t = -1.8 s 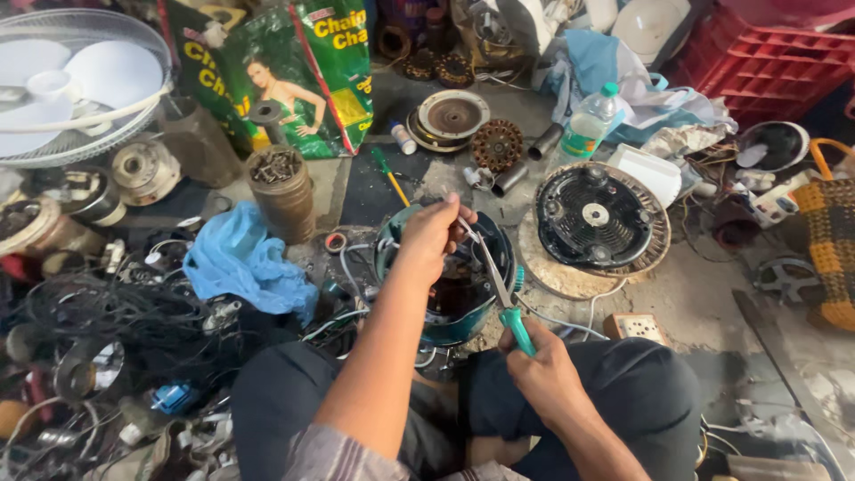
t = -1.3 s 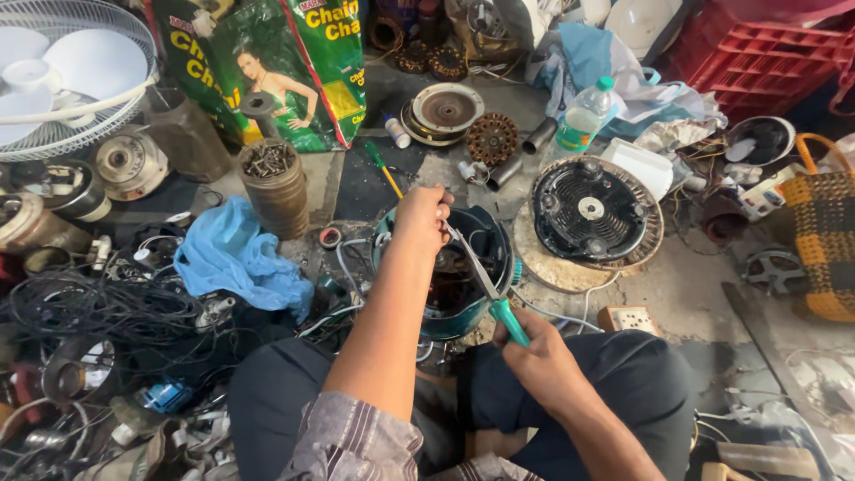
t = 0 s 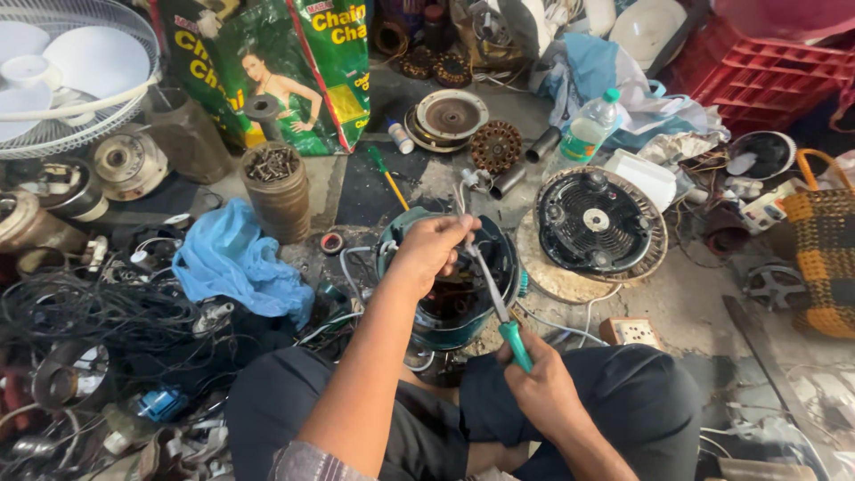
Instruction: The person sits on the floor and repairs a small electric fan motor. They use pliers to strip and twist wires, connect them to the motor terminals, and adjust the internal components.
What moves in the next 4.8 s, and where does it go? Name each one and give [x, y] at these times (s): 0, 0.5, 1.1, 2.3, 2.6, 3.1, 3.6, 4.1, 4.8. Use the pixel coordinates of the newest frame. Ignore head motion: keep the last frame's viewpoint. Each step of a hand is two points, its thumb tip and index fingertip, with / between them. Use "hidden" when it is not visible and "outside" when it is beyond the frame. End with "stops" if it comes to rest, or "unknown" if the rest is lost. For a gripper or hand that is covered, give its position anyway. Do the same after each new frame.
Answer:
green-handled long-nose pliers: [505, 318] [499, 317] [505, 315] [503, 312] [513, 308] [513, 309] [518, 313] [510, 313] [529, 320]
white power cord: [469, 244] [454, 246] [459, 239] [459, 234] [469, 226] [469, 241] [470, 241] [463, 235] [463, 226]
left hand: [466, 215]/[477, 224] [446, 198]/[450, 216] [437, 188]/[442, 191] [437, 166]/[435, 196] [465, 191]/[476, 188] [462, 241]/[446, 246] [460, 235]/[442, 244] [458, 178]/[453, 198] [446, 171]/[447, 189]
right hand: [513, 370]/[504, 358] [511, 371]/[505, 358] [520, 372]/[514, 355] [513, 368]/[503, 353] [515, 361]/[510, 349] [518, 362]/[513, 349] [524, 368]/[516, 355] [517, 368]/[509, 353] [543, 377]/[532, 359]

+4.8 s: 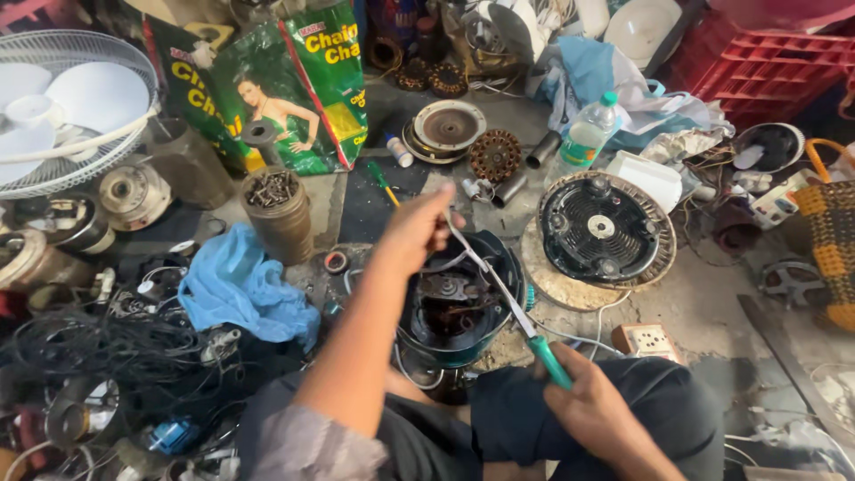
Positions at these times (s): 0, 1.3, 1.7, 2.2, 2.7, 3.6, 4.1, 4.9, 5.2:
green-handled long-nose pliers: [532, 334] [494, 253] [496, 261] [659, 277] [489, 209] [545, 195] [539, 206] [496, 197] [510, 188]
white power cord: [461, 240] [409, 274] [406, 275] [463, 261] [435, 268] [493, 245] [463, 238] [475, 223] [451, 227]
left hand: [442, 187]/[443, 204] [477, 266]/[484, 258] [475, 269]/[481, 260] [439, 257]/[446, 251] [488, 189]/[497, 191] [483, 256]/[480, 256] [445, 253]/[449, 252] [464, 242]/[461, 246] [428, 217]/[434, 216]
right hand: [548, 392]/[536, 374] [529, 287]/[502, 248] [522, 278]/[518, 267] [615, 303]/[612, 281] [466, 229]/[462, 221] [519, 230]/[515, 226] [508, 240]/[507, 236] [475, 231]/[475, 233] [487, 217]/[487, 220]

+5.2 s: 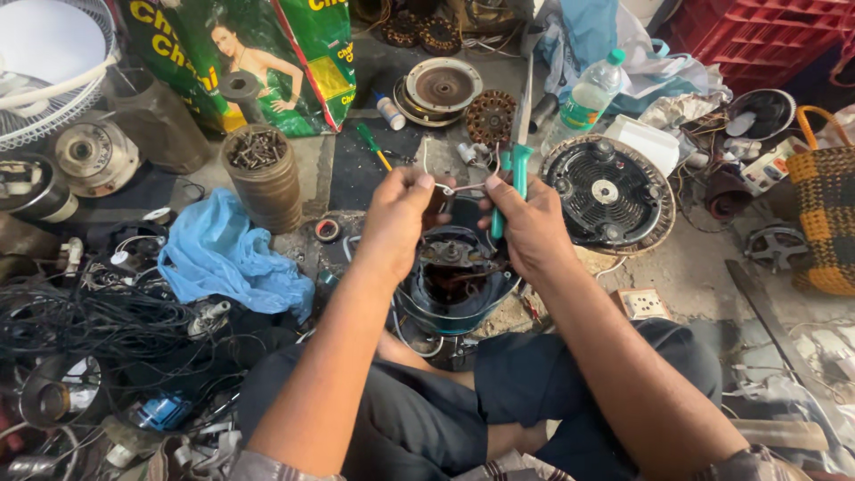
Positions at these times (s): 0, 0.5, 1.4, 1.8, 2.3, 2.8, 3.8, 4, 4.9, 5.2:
green-handled long-nose pliers: [520, 147] [614, 176] [515, 255] [625, 224] [643, 285] [581, 263] [604, 261] [585, 264] [531, 249] [540, 261]
white power cord: [452, 190] [445, 203] [493, 233] [439, 244] [432, 240] [412, 237] [428, 241] [418, 237] stops
left hand: [432, 178]/[437, 177] [428, 182]/[422, 167] [504, 215]/[499, 210] [478, 375]/[471, 379] [518, 275]/[502, 268] [504, 240]/[498, 236] [518, 270]/[528, 258] [499, 238]/[498, 234] [498, 242]/[500, 234] [508, 247]/[507, 241]
right hand: [494, 179]/[493, 182] [570, 217]/[568, 212] [541, 294]/[532, 268] [596, 290]/[598, 262] [610, 331]/[610, 316] [567, 314]/[559, 292] [593, 309]/[582, 277] [582, 312]/[569, 278] [561, 303]/[548, 254] [553, 302]/[550, 284]

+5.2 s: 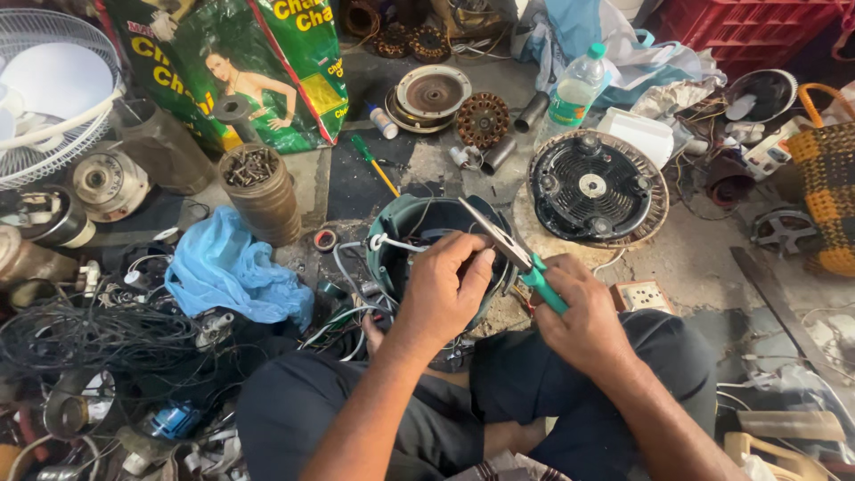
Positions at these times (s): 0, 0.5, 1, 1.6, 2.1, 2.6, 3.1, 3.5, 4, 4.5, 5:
green-handled long-nose pliers: [526, 263] [522, 269] [583, 239] [502, 253] [505, 276] [559, 227] [612, 244] [531, 224] [532, 215] [512, 270] [508, 280]
white power cord: [405, 246] [408, 245] [388, 240] [392, 240] [388, 239] [380, 242] [378, 239] [389, 243] [405, 250] [406, 250] [386, 247]
left hand: [487, 251]/[486, 246] [494, 258]/[491, 254] [469, 252]/[483, 252] [469, 250]/[473, 252] [472, 264]/[477, 270] [452, 239]/[445, 196] [442, 234]/[443, 225] [452, 250]/[450, 244] [481, 256]/[484, 239] [485, 254]/[476, 253] [477, 266]/[481, 273]
right hand: [542, 303]/[538, 285] [536, 306]/[531, 292] [577, 309]/[568, 289] [530, 301]/[516, 256] [523, 325]/[509, 319] [529, 261]/[520, 249] [576, 276]/[568, 265] [503, 255]/[499, 250] [503, 257]/[498, 252] [515, 322]/[499, 291] [528, 339]/[521, 329]

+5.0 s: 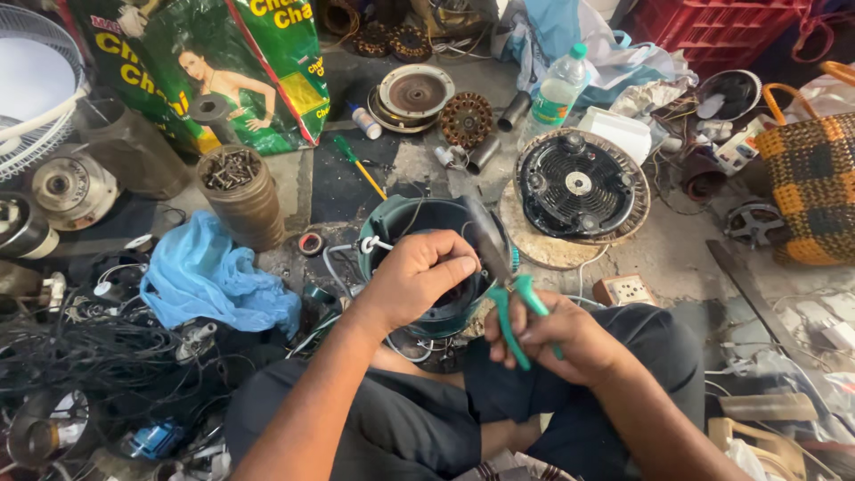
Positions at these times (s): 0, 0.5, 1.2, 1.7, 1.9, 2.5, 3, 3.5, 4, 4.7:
green-handled long-nose pliers: [504, 277] [527, 431] [504, 281] [524, 274] [560, 256] hidden hidden [508, 302] stops
white power cord: [382, 244] [391, 241] [398, 250] [390, 247] [431, 229] [377, 241] [429, 209] [404, 251] [401, 249] [392, 251]
left hand: [474, 263]/[478, 270] [472, 258]/[475, 250] [473, 260]/[469, 258] [471, 275]/[474, 283] [424, 196]/[429, 204] [444, 234]/[445, 220] [406, 223]/[408, 217] [478, 258]/[474, 257] [475, 254]/[477, 256] [467, 250]/[458, 248]
right hand: [525, 335]/[517, 325] [569, 461]/[545, 435] [519, 328]/[499, 300] [544, 335]/[535, 322] [544, 298]/[541, 287] [559, 274]/[559, 264] [493, 251]/[472, 238] [523, 246]/[515, 246] [510, 236]/[510, 243] [508, 236]/[512, 248]

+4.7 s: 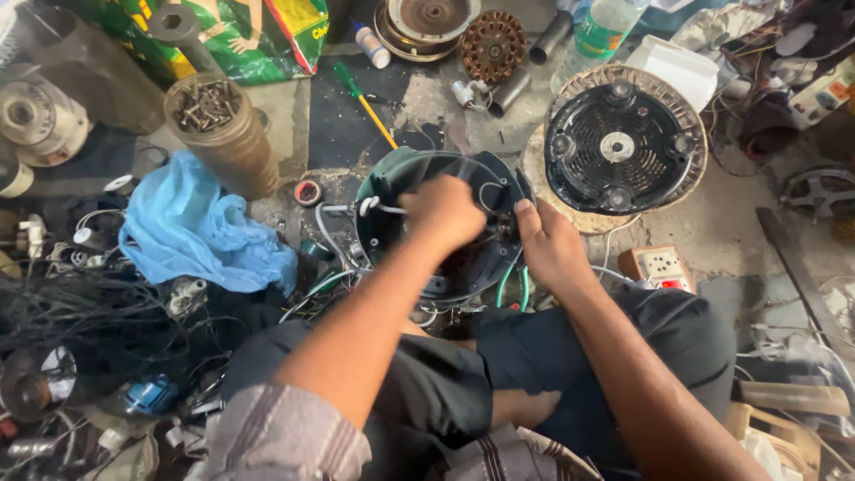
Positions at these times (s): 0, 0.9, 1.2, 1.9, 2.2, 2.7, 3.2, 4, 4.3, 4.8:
white power cord: [391, 210] [380, 217] [446, 222] [390, 224] [424, 228] stops
left hand: [476, 216]/[466, 212] [464, 214]/[471, 203] [469, 219]/[465, 195] [494, 240]/[492, 239] [486, 302]/[485, 304] [483, 298]/[484, 298] [499, 303]/[500, 295] [498, 302]/[498, 302] [485, 298]/[485, 295] [384, 279]/[397, 292]
right hand: [525, 205]/[527, 217] [492, 200]/[488, 197] [517, 201]/[504, 207] [515, 237]/[509, 243] [504, 298]/[499, 305] [513, 305]/[512, 307] [524, 294]/[511, 300] [514, 295]/[512, 296] [512, 300]/[513, 292] [507, 312]/[504, 310]

